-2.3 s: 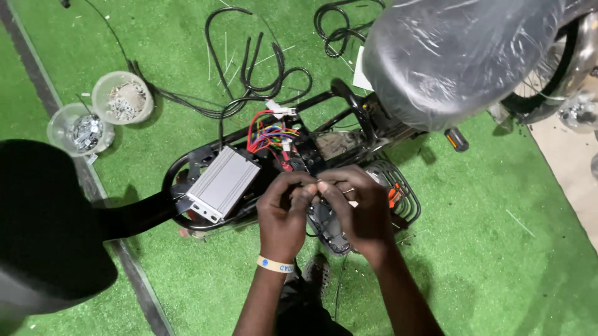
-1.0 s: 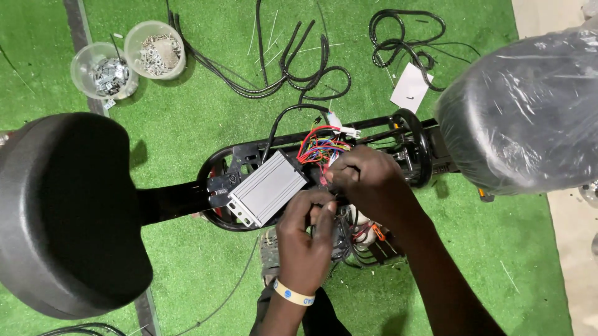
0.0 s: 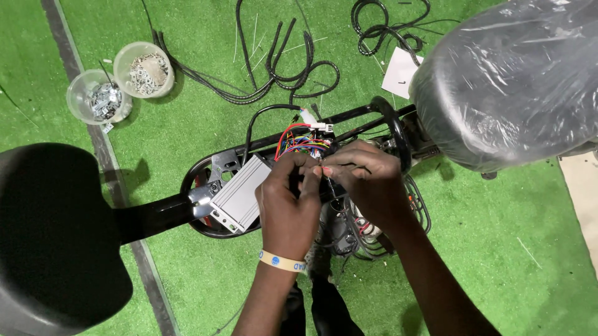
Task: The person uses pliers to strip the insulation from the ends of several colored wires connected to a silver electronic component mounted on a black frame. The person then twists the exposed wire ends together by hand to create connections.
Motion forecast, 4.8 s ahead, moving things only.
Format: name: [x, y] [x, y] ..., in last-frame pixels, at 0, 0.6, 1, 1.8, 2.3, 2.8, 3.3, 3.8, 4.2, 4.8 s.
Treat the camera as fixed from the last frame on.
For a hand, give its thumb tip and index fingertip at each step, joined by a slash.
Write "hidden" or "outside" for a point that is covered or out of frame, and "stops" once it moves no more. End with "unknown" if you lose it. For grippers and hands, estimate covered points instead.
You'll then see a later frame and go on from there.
thin red and black wires: [321, 168] [314, 197] [327, 188] [321, 176] [323, 177] [319, 180] [320, 183] [319, 184] [323, 185] [325, 182]
left hand: [314, 170]/[318, 170] [303, 201]/[306, 203] [318, 199]/[320, 196] [310, 174]/[317, 169] [314, 179]/[320, 177] [305, 180]/[312, 177] [311, 180]/[318, 179] [311, 185]/[317, 187] [315, 185]/[319, 187] [318, 182]/[323, 172]
right hand: [326, 164]/[325, 163] [322, 197]/[322, 196] [332, 193]/[327, 187] [324, 175]/[321, 173] [327, 179]/[323, 176] [323, 181]/[320, 182] [330, 180]/[321, 181] [332, 183]/[320, 181] [328, 179]/[324, 181] [333, 175]/[330, 179]

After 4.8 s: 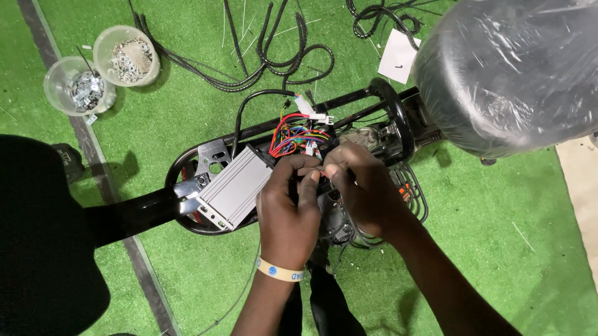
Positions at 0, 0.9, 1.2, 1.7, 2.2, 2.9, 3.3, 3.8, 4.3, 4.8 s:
thin red and black wires: [321, 173] [325, 183] stops
left hand: [313, 173]/[318, 162] [310, 184]/[312, 168] [310, 180]/[309, 168] [310, 183]/[309, 169] [308, 181]/[309, 170] [312, 176]/[313, 169] [312, 176]/[313, 169] [310, 174]/[315, 168] [310, 183]/[316, 179] [310, 183]/[312, 174]
right hand: [330, 164]/[327, 170] [337, 174]/[331, 181] [342, 185]/[339, 189] [335, 185]/[326, 184] [334, 188]/[323, 184] [339, 187]/[340, 188] [341, 179]/[335, 177] [329, 180]/[328, 178] [339, 174]/[331, 176] [331, 172]/[325, 180]

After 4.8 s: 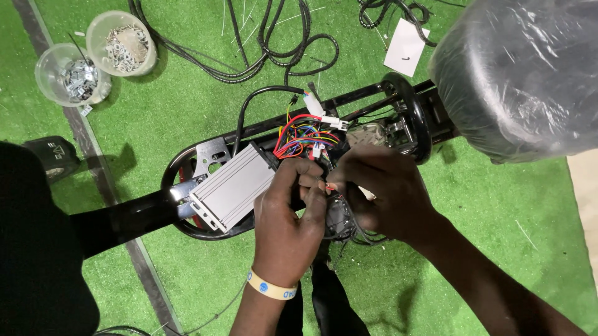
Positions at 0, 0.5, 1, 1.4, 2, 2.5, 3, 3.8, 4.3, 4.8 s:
left hand: [318, 188]/[321, 179] [323, 187]/[324, 182] [319, 188]/[321, 184] [321, 188]/[320, 184] [321, 184]/[321, 177] [323, 183]/[322, 179] [319, 189]/[322, 181] [318, 191]/[328, 180] [322, 189]/[328, 179] [324, 191]/[331, 196]
right hand: [342, 177]/[335, 186] [349, 172]/[339, 166] [333, 185]/[340, 189] [336, 180]/[340, 187] [336, 181]/[343, 184] [350, 173]/[340, 178] [348, 180]/[341, 185] [348, 180]/[341, 180] [350, 184]/[341, 175] [338, 185]/[341, 189]

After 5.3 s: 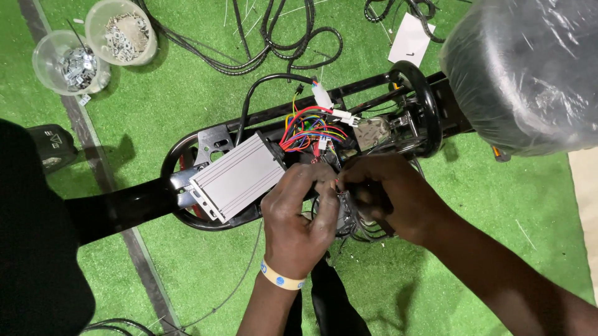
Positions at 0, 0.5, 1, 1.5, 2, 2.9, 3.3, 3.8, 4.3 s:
right hand: [351, 176]/[351, 184] [335, 181]/[348, 177] [338, 182]/[347, 185] [349, 162]/[349, 188] [349, 177]/[346, 179] [341, 190]/[340, 192] [344, 185]/[345, 187] [344, 186]/[366, 189] [357, 181]/[358, 160]

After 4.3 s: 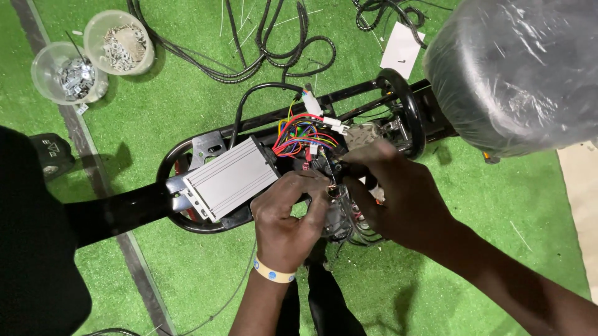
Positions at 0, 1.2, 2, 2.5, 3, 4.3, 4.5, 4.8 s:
right hand: [347, 181]/[347, 161] [350, 176]/[342, 182] [339, 190]/[338, 192] [341, 188]/[337, 189] [352, 185]/[340, 186] [332, 192]/[332, 191] [331, 200]/[326, 201] [341, 190]/[345, 177]

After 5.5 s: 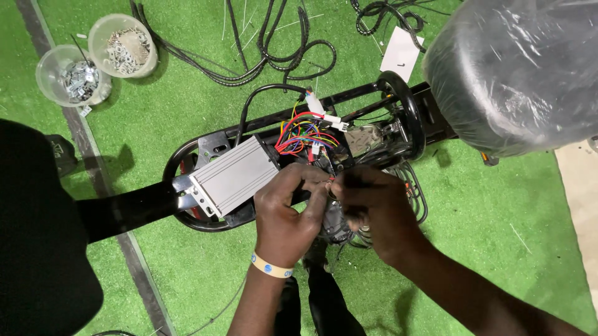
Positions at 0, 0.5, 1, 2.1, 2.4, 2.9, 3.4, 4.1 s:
thin red and black wires: [332, 181] [329, 180] [333, 179] [330, 171] [326, 168] [325, 170] [333, 174] [333, 172]
left hand: [322, 183]/[328, 180] [324, 181]/[328, 177] [317, 180]/[332, 174] [317, 179]/[319, 169] [317, 184]/[319, 160] [318, 177]/[316, 159] [320, 171]/[321, 157] [325, 178]/[326, 162]
right hand: [339, 191]/[334, 187] [332, 185]/[331, 181] [334, 184]/[333, 190] [331, 180]/[333, 181] [330, 176]/[336, 171] [332, 175]/[336, 168] [334, 181]/[333, 171] [340, 165]/[335, 168]

